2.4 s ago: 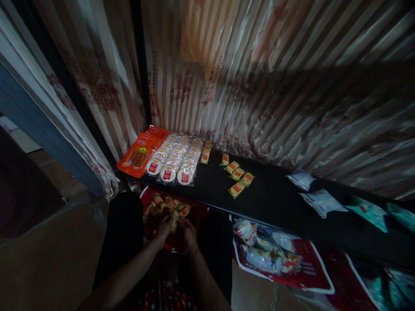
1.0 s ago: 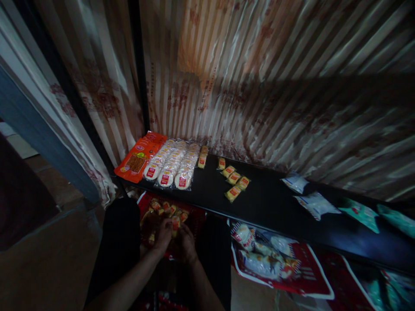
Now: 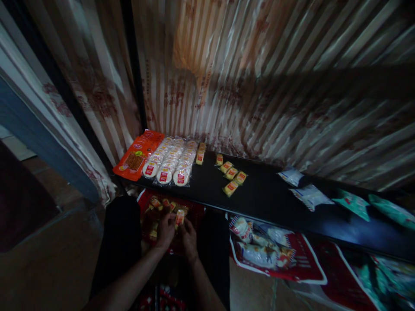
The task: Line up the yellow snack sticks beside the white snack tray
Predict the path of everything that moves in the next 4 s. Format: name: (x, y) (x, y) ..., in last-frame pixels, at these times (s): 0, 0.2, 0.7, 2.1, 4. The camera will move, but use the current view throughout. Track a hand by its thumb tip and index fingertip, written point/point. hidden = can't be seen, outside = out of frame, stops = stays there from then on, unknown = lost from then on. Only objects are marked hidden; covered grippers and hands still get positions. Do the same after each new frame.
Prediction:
yellow snack packet with red label: (180, 218) (180, 217) (181, 218) (186, 215) (191, 201)
left hand: (173, 219)/(178, 216) (173, 219)/(178, 217) (174, 218)/(179, 217) (177, 219)/(182, 217) (189, 207)/(187, 204)
right hand: (180, 222)/(181, 217) (181, 222)/(180, 217) (181, 223)/(181, 218) (186, 221)/(186, 215) (194, 212)/(193, 206)

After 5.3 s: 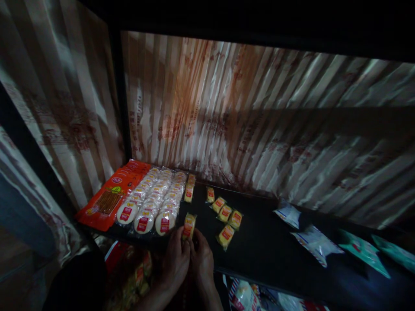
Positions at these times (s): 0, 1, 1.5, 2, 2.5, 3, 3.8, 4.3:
yellow snack packet with red label: (189, 227) (188, 205) (188, 200) (188, 199) (187, 198) (187, 199) (187, 196) (187, 194)
left hand: (184, 243)/(184, 229) (190, 220)/(188, 213) (190, 216)/(188, 209) (191, 214)/(189, 206) (190, 214)/(190, 206) stops
right hand: (192, 240)/(191, 231) (193, 217)/(191, 208) (192, 214)/(191, 205) (192, 211)/(190, 204) (191, 206)/(189, 200) (189, 206)/(189, 199) (200, 193)/(197, 191) (197, 187)/(193, 187)

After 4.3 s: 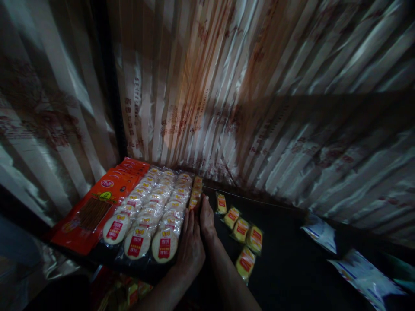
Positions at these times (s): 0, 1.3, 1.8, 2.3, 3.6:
right hand: (207, 196)/(201, 192) (207, 187)/(201, 186) unknown

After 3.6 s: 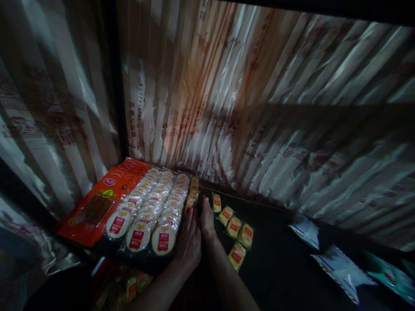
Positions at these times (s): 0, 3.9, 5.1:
yellow snack packet with red label: (191, 202) (188, 212) (188, 212)
yellow snack packet with red label: hidden (157, 302) outside
left hand: (197, 227)/(194, 212) outside/(157, 305) outside
right hand: (207, 199)/(203, 194) outside/(153, 309) outside

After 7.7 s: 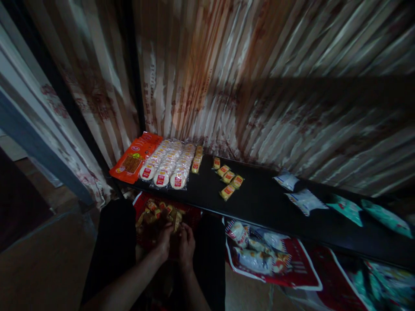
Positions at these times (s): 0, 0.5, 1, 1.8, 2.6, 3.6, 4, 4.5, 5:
yellow snack packet with red label: (177, 222) (180, 219) (181, 218) (195, 199) (199, 177) (196, 169) stops
right hand: (183, 228)/(182, 225) (182, 227)/(179, 226) (183, 227)/(184, 222) (195, 207)/(196, 202) (201, 184)/(200, 181) (199, 175)/(198, 172) (199, 174)/(199, 171) stops

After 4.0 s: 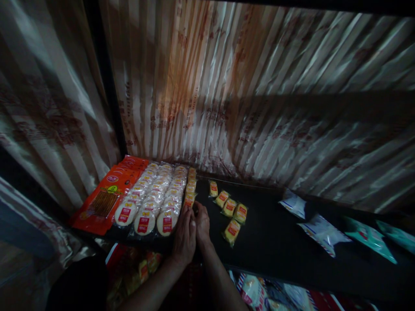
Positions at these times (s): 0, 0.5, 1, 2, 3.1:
left hand: (192, 223)/(191, 210) (193, 224)/(191, 209) (193, 223)/(191, 209) (192, 224)/(189, 211) (191, 232)/(194, 215)
right hand: (193, 210)/(192, 203) (193, 210)/(193, 203) (193, 207)/(193, 201) (199, 193)/(197, 189) unknown

